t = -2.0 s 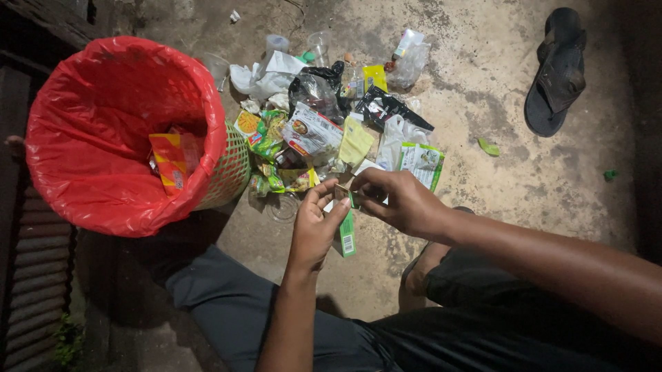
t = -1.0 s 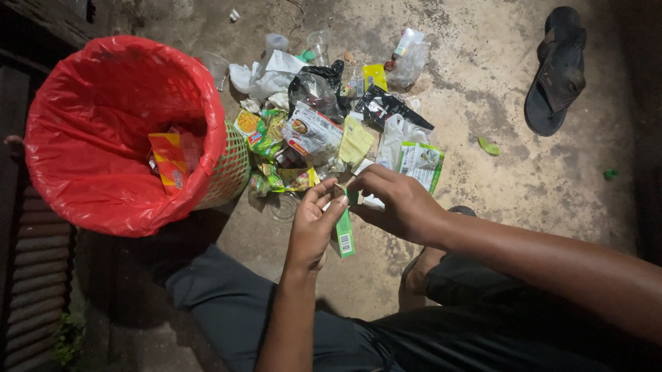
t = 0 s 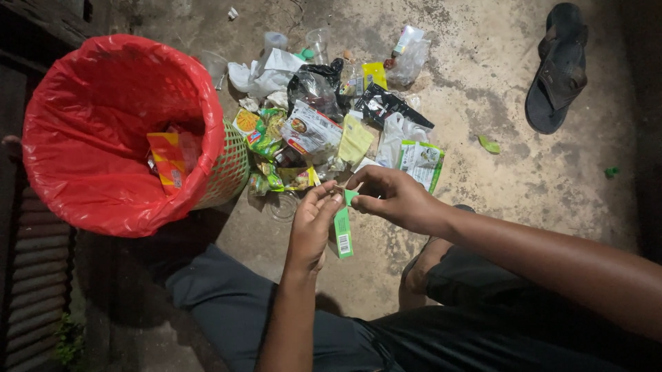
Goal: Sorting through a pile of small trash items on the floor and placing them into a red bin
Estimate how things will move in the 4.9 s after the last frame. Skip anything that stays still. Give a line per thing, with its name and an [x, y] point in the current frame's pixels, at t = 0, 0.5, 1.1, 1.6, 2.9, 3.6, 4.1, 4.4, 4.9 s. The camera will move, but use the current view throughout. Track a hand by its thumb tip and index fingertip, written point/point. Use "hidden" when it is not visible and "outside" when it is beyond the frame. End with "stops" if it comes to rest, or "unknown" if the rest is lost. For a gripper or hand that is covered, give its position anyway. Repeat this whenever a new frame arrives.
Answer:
right hand: [354, 203]/[349, 191] [354, 204]/[348, 195] [351, 207]/[345, 199] [351, 207]/[344, 198] [353, 209]/[344, 199] [352, 213]/[343, 195] [353, 213]/[340, 190] [355, 211]/[342, 186] [352, 209]/[339, 179]

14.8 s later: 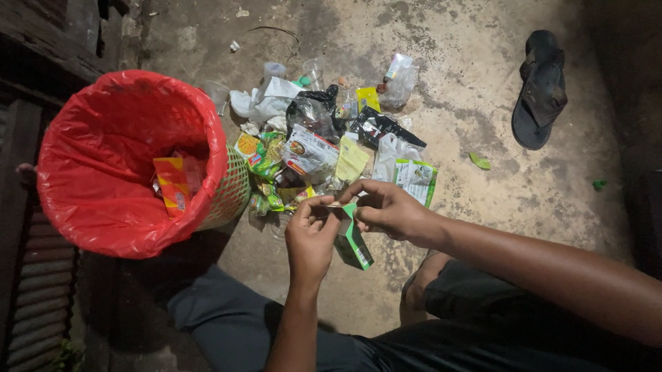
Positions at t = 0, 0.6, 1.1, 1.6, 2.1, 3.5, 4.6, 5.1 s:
small green cardboard box with barcode: [352, 236] [352, 224] [353, 218] [353, 217] [351, 220] [346, 225] [339, 228] [344, 230]
left hand: [338, 211]/[331, 197] [336, 209]/[327, 185] [337, 208]/[326, 183] [348, 211]/[335, 184] [355, 212]/[336, 189] [345, 208]/[337, 195] [331, 205]/[333, 199] [340, 207]/[339, 201]
right hand: [355, 212]/[341, 204] [361, 203]/[347, 192] [364, 197]/[350, 185] [364, 196]/[352, 184] [361, 201]/[348, 189] [353, 208]/[339, 196] [354, 208]/[341, 192] [350, 218]/[341, 193]

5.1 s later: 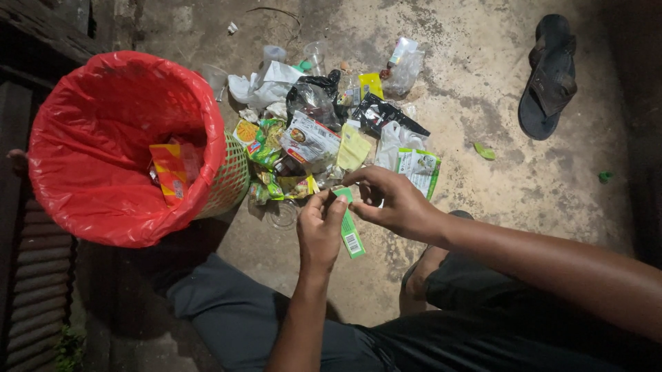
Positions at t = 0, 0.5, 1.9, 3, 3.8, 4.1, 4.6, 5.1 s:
right hand: [352, 210]/[344, 184] [353, 208]/[344, 187] [353, 209]/[345, 184] [361, 191]/[371, 189] [360, 185]/[361, 187] [358, 190]/[369, 192] [361, 192]/[367, 186] [365, 189]/[357, 184]

